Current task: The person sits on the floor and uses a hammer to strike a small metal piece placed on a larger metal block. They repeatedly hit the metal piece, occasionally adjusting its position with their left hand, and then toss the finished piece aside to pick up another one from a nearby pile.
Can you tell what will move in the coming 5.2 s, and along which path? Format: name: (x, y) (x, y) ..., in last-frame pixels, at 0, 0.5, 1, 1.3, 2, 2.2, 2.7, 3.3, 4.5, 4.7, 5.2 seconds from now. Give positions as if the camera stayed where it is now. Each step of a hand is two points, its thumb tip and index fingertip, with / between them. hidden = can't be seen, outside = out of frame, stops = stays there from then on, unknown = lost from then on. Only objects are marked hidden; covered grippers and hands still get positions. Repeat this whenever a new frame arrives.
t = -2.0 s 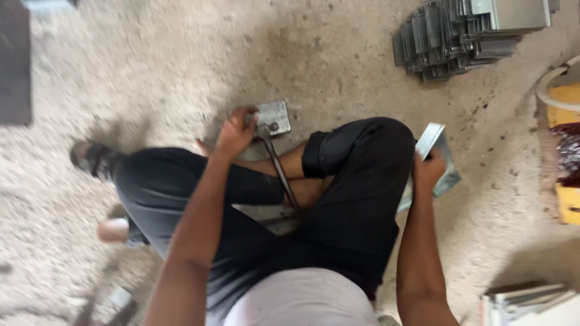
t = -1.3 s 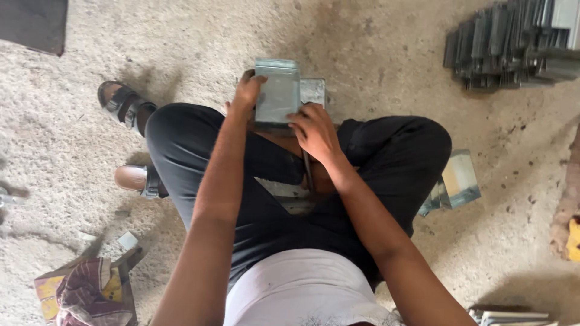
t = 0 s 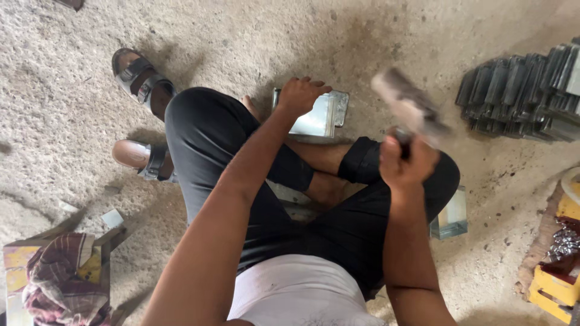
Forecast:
ball-peen hammer: (405, 131) (386, 109) (361, 133) (383, 130) (410, 108) (393, 114) (382, 144) (325, 133) (390, 120) (363, 139) (362, 115)
bent galvanized metal sheet: (310, 115) (313, 115) (313, 115) (315, 90) (311, 93) (312, 93) (335, 81) (330, 84) (312, 88) (307, 93) (305, 97)
left hand: (312, 92)/(328, 87) (315, 95)/(331, 89) (315, 96)/(330, 90) (320, 95)/(341, 78) (322, 89)/(327, 82) (322, 90)/(327, 82) (313, 90)/(319, 67) (313, 98)/(313, 75) (298, 85)/(288, 63) (294, 85)/(285, 57) (289, 89)/(288, 58)
right hand: (387, 135)/(395, 128) (383, 123)/(401, 100) (351, 127)/(367, 115) (365, 129)/(382, 113) (382, 112)/(394, 95) (370, 113)/(384, 97) (367, 137)/(385, 125) (338, 125)/(353, 105) (380, 119)/(400, 102) (352, 132)/(366, 115) (345, 116)/(355, 95)

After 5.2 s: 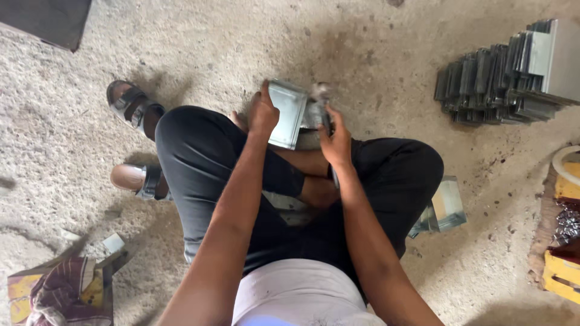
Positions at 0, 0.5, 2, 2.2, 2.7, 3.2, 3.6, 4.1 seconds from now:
ball-peen hammer: (326, 120) (355, 116) (394, 152) (307, 130) (353, 146) (348, 137) (360, 126) (345, 133)
bent galvanized metal sheet: (285, 114) (286, 104) (316, 99) (319, 97) (295, 106) (297, 115) (298, 110) (296, 115)
left hand: (269, 108)/(265, 80) (276, 108)/(280, 77) (285, 92)/(289, 98) (289, 92)/(293, 102) (303, 95)/(298, 104) (306, 98)/(301, 102) (309, 96)/(303, 106) (311, 96)/(304, 105)
right hand: (321, 126)/(328, 106) (347, 127)/(360, 116) (370, 157)/(394, 150) (305, 144)/(311, 124) (348, 159)/(358, 143) (343, 141)/(354, 128) (354, 141)/(366, 127) (342, 138)/(353, 124)

